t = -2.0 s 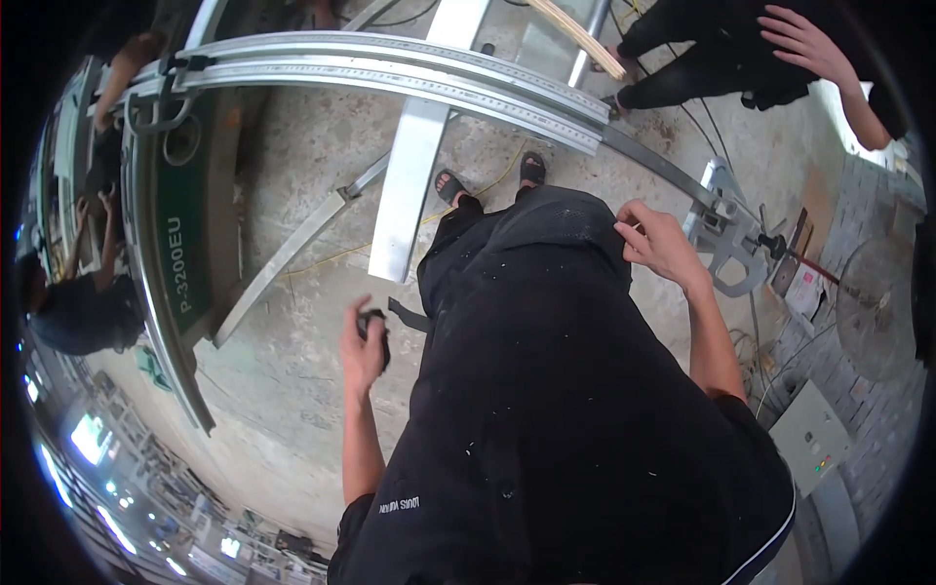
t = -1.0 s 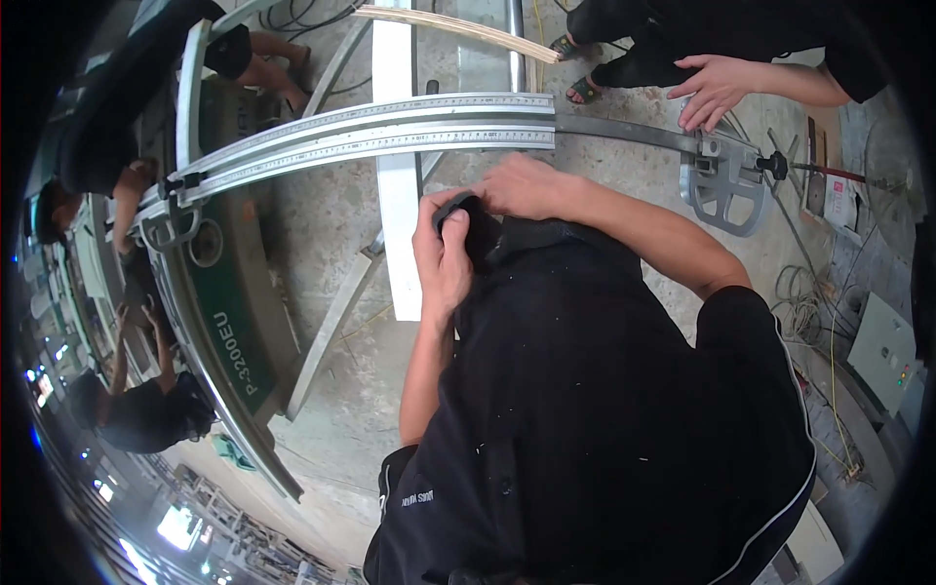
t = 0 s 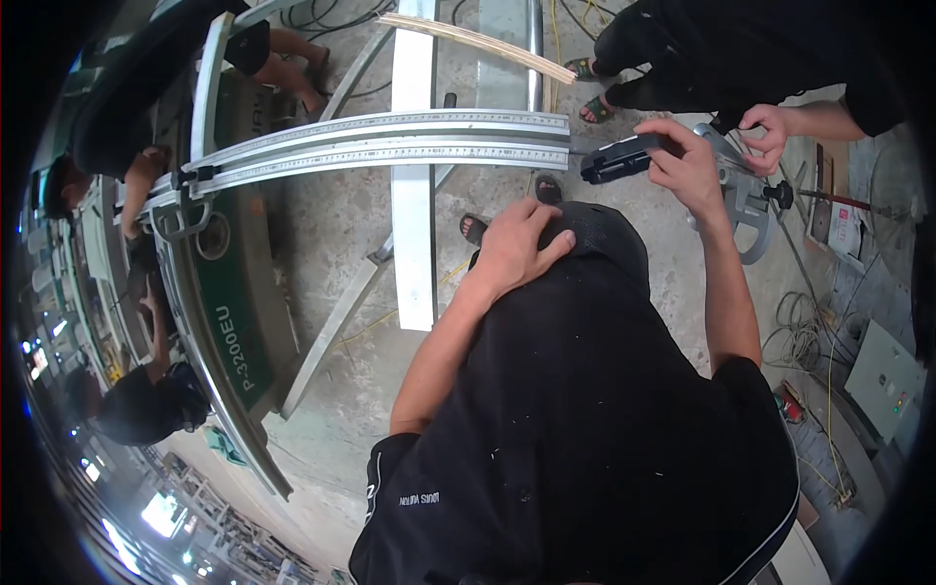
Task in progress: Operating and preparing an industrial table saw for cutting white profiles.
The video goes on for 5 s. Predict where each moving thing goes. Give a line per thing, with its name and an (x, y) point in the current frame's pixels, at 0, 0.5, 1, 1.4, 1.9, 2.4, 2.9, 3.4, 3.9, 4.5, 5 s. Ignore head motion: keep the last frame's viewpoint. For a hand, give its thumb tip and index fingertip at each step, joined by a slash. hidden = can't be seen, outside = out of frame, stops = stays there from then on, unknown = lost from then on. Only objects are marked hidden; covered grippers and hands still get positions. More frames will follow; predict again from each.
black handheld device: (624, 155) (594, 195) (559, 242) (551, 244) (576, 251) (578, 234) (580, 234) hidden hidden hidden hidden
left hand: (566, 234)/(557, 216) (557, 279)/(549, 270) (534, 286)/(542, 277) (529, 276)/(537, 272) (547, 242)/(544, 239) (551, 228)/(541, 229) (544, 218)/(531, 220) (532, 227)/(523, 227) (511, 235)/(500, 241) (541, 212)/(529, 212) (605, 206)/(600, 196)
right hand: (647, 154)/(638, 135) (626, 178)/(619, 158) (579, 245)/(571, 240) (574, 259)/(568, 246) (593, 273)/(578, 249) (597, 256)/(583, 230) (598, 255)/(570, 227) (559, 245)/(545, 228) (536, 235)/(542, 223) (592, 199)/(584, 201) (623, 194)/(613, 185)

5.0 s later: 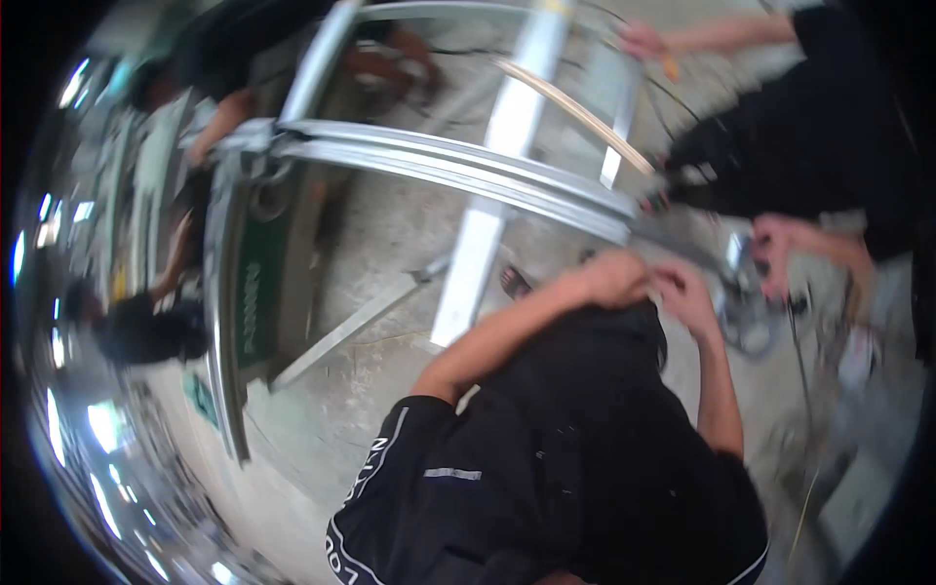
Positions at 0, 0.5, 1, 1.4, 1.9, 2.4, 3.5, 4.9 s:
plywood strip: (579, 113) (579, 113) (579, 113) (579, 113) (590, 95) (537, 109) stops
left hand: (645, 290)/(643, 280) (605, 295)/(596, 292) (583, 293)/(577, 293) (518, 272)/(507, 255) (512, 279)/(486, 238) (507, 281)/(481, 241) unknown
right hand: (663, 284)/(657, 274) (647, 285)/(648, 282) (684, 338)/(682, 338) (642, 233)/(645, 235) (649, 145)/(657, 130) (599, 166)/(609, 153) (600, 159)/(609, 147) (600, 159)/(608, 139)

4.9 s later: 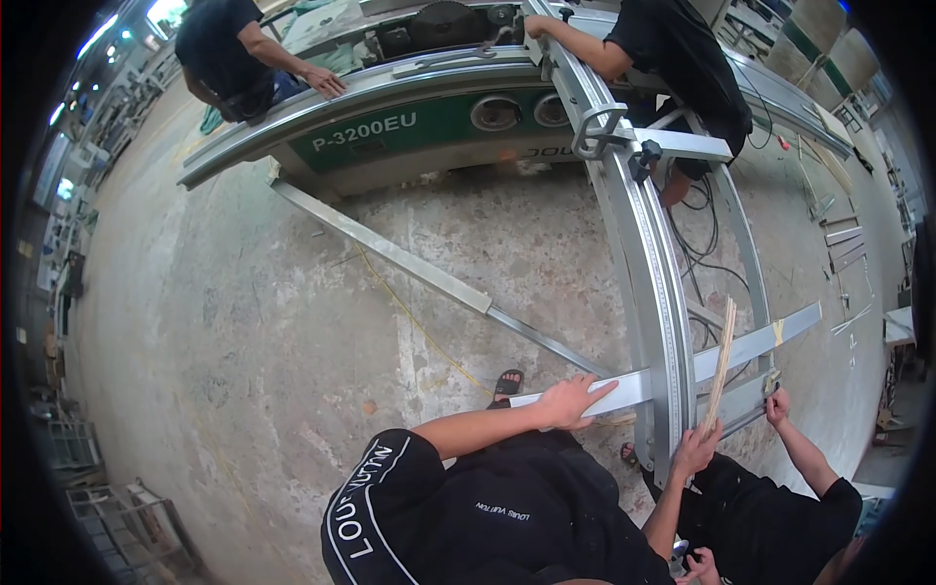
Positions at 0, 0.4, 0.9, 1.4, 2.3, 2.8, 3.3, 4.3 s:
plywood strip: (722, 366) (723, 364) (707, 368) (709, 361) (690, 366) stops

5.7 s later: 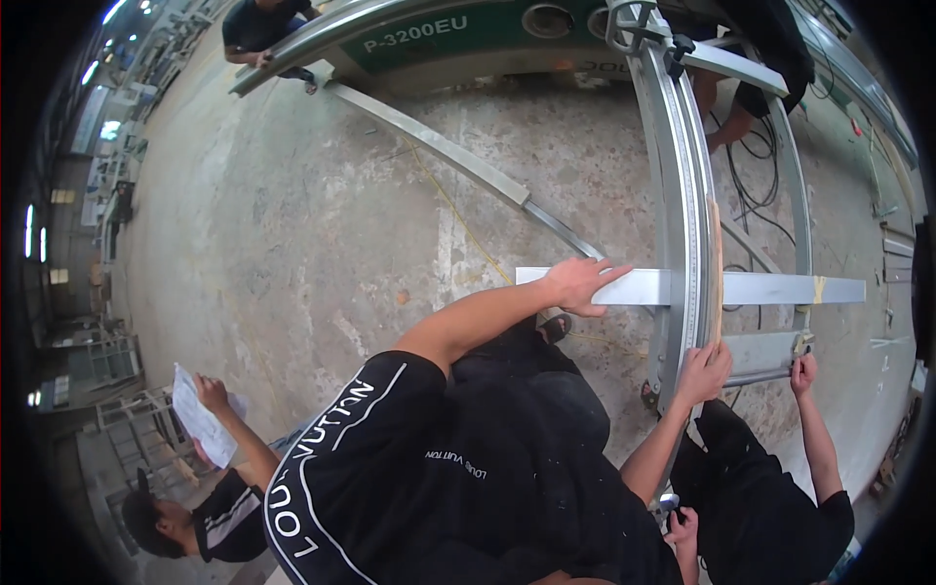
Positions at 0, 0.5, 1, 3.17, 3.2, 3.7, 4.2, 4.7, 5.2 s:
plywood strip: (717, 273) (710, 277) (722, 263) (670, 115) (684, 114) (809, 217) (783, 203) stops
left hand: (602, 309)/(628, 266) (598, 306)/(623, 262) (599, 313)/(623, 269) (612, 250)/(621, 235) (611, 252)/(620, 237) (599, 241)/(608, 227) (608, 242)/(615, 230) stops
right hand: (711, 345)/(721, 344) (708, 342)/(718, 338) (717, 335)/(725, 329) (712, 193)/(727, 182) (716, 192)/(733, 185) (751, 201)/(759, 201) (744, 211)/(746, 206) stops

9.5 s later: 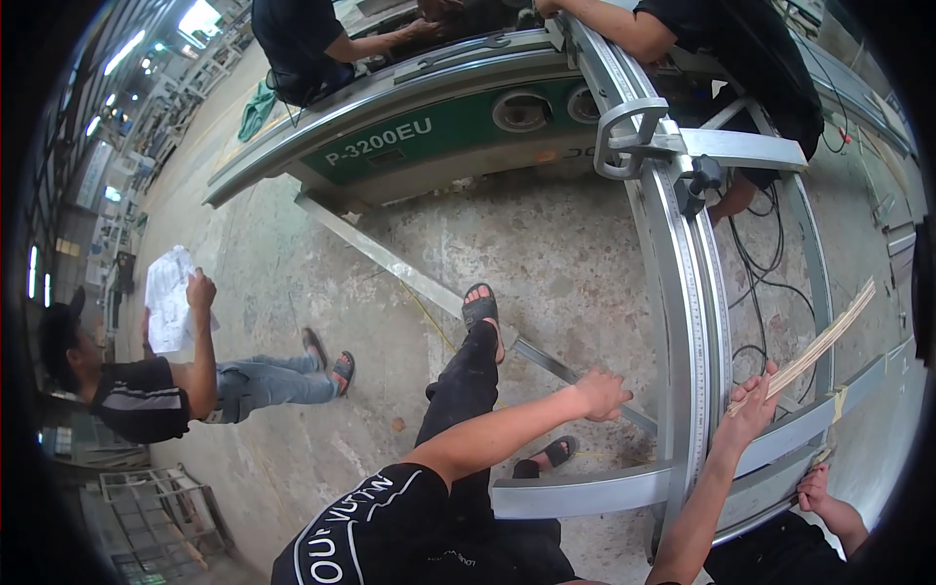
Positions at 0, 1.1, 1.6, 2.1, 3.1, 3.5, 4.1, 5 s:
plywood strip: (812, 352) hidden (796, 364) (798, 362) (791, 380) (793, 387) (786, 318) (583, 521)
left hand: (615, 415)/(626, 397) (613, 416)/(620, 397) (609, 417)/(618, 398) (608, 417)/(617, 399) (608, 428)/(618, 407) (605, 427)/(617, 406) (587, 422)/(603, 404) (550, 496)/(582, 460)

